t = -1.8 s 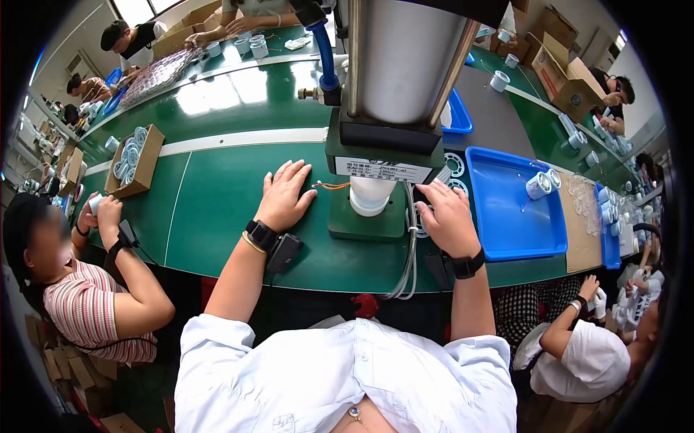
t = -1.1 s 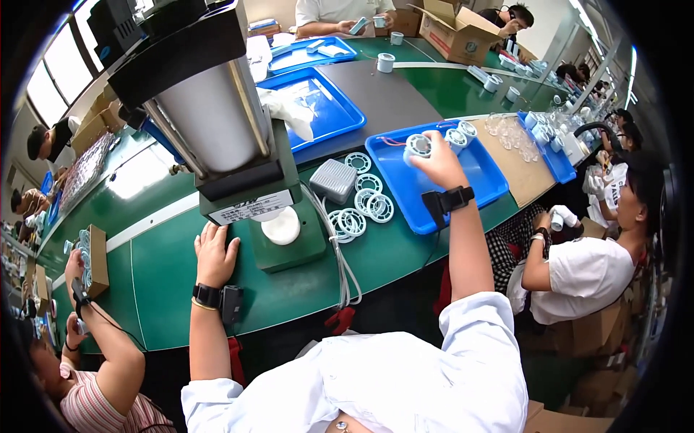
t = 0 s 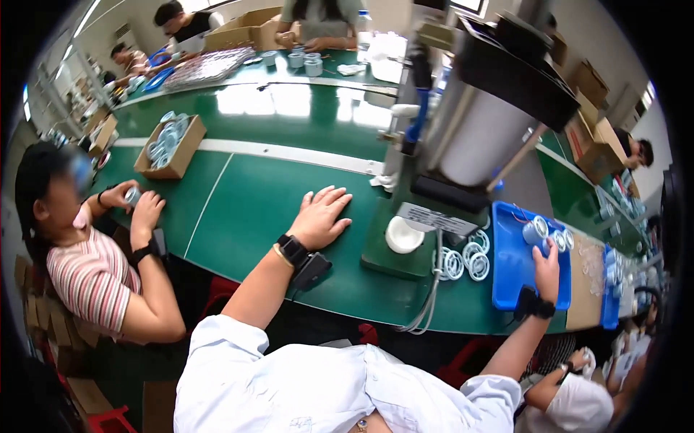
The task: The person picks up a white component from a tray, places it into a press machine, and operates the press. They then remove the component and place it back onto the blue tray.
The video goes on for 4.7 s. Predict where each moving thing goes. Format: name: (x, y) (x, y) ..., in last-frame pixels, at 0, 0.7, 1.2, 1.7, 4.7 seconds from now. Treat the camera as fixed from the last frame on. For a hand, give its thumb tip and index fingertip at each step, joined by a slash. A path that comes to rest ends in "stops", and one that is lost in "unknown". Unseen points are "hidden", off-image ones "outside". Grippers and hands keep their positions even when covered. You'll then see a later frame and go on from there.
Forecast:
left hand: (347, 221)/(347, 198) (342, 221)/(342, 195) (354, 211)/(355, 186) (351, 218)/(354, 194) unknown
right hand: (538, 247)/(546, 237) (545, 239)/(546, 236) (484, 248)/(480, 249) (488, 252)/(484, 253) (490, 254)/(487, 257)

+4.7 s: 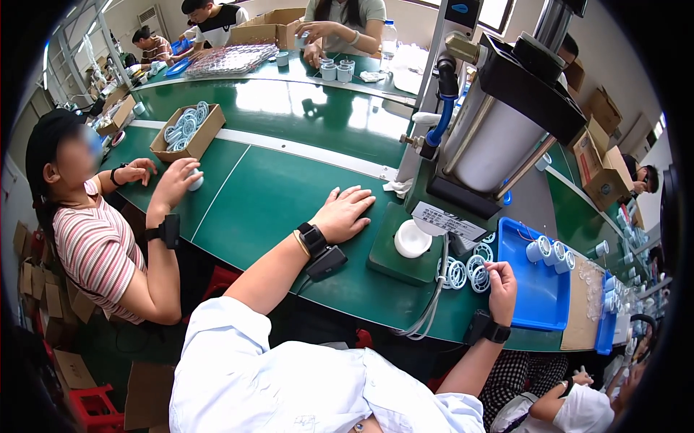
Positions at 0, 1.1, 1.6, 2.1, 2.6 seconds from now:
pale blue-white cylindrical component with wires: (194, 180) (300, 208) (400, 225) (415, 229) (410, 233)
right hand: (492, 269)/(489, 271) (495, 266)/(491, 268) (492, 266)/(488, 268) (478, 260)/(476, 249) (454, 256)/(458, 238)

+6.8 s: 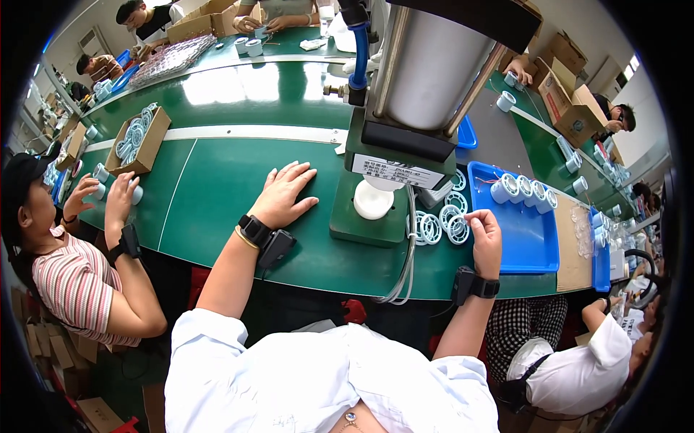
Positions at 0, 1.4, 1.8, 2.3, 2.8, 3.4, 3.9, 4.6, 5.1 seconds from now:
pale blue-white cylindrical component with wires: (133, 194) (376, 191) (371, 197) (377, 197) (489, 196) (487, 209) (544, 226) stops

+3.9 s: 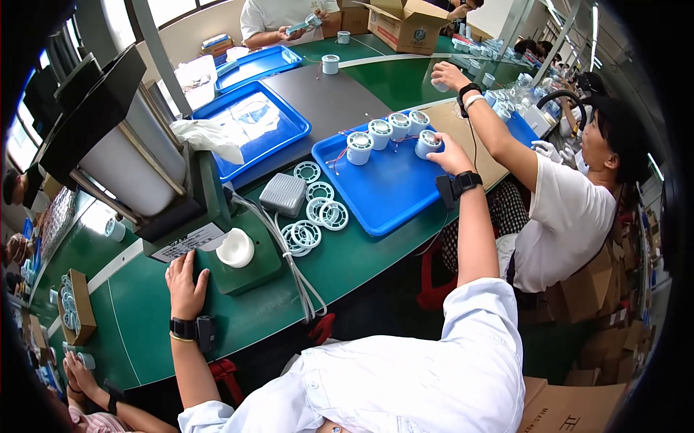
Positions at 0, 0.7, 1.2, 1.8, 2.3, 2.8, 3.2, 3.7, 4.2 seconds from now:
pale blue-white cylindrical component with wires: (428, 144) (408, 149) stops
pale blue-white cylindrical component with wires: hidden (82, 366) (82, 366) (82, 366) (82, 366) (82, 366) (82, 366) (82, 366) (142, 314)
right hand: (429, 155)/(435, 139) (342, 186)/(340, 190) stops

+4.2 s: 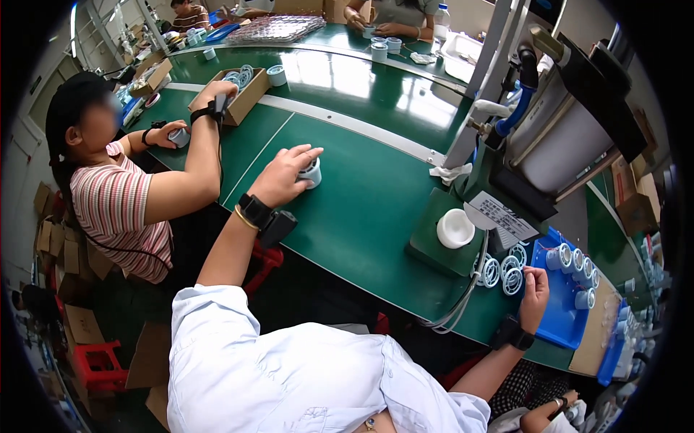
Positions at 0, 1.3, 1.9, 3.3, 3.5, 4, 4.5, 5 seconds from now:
pale blue-white cylindrical component with wires: (309, 172) (455, 225) (579, 298) stops
pale blue-white cylindrical component with wires: hidden hidden hidden (318, 159) (339, 183) (450, 218) (465, 226) (464, 227)
left hand: (313, 186)/(320, 151) (445, 230)/(444, 192) (396, 202)/(398, 177) (331, 171)/(334, 143) (338, 196)/(343, 165) (446, 233)/(451, 195) (460, 243)/(459, 207) (448, 235)/(446, 196)
right hand: (530, 272)/(525, 272) (498, 255)/(501, 240) (487, 251)/(496, 228) (526, 273)/(521, 271) (526, 272)/(521, 271) (524, 271)/(520, 270) (523, 271)/(519, 270) (502, 255)/(504, 240)

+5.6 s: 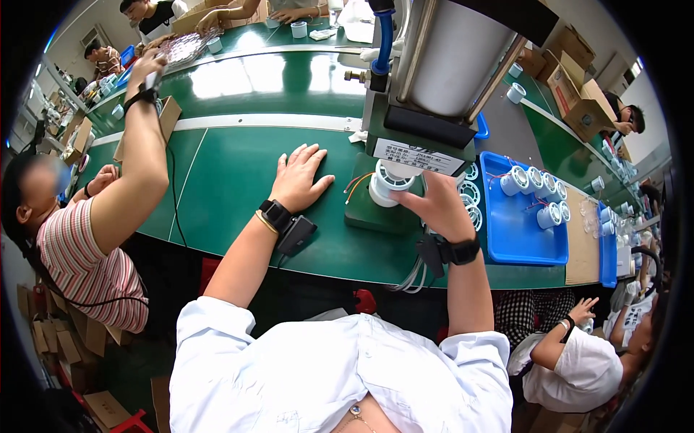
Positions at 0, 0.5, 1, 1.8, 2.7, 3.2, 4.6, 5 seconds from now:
pale blue-white cylindrical component with wires: (394, 180) (459, 210) (538, 217) stops
right hand: (399, 192)/(404, 170) (449, 223)/(467, 187) (531, 221)/(550, 205) (487, 203)/(483, 202) stops

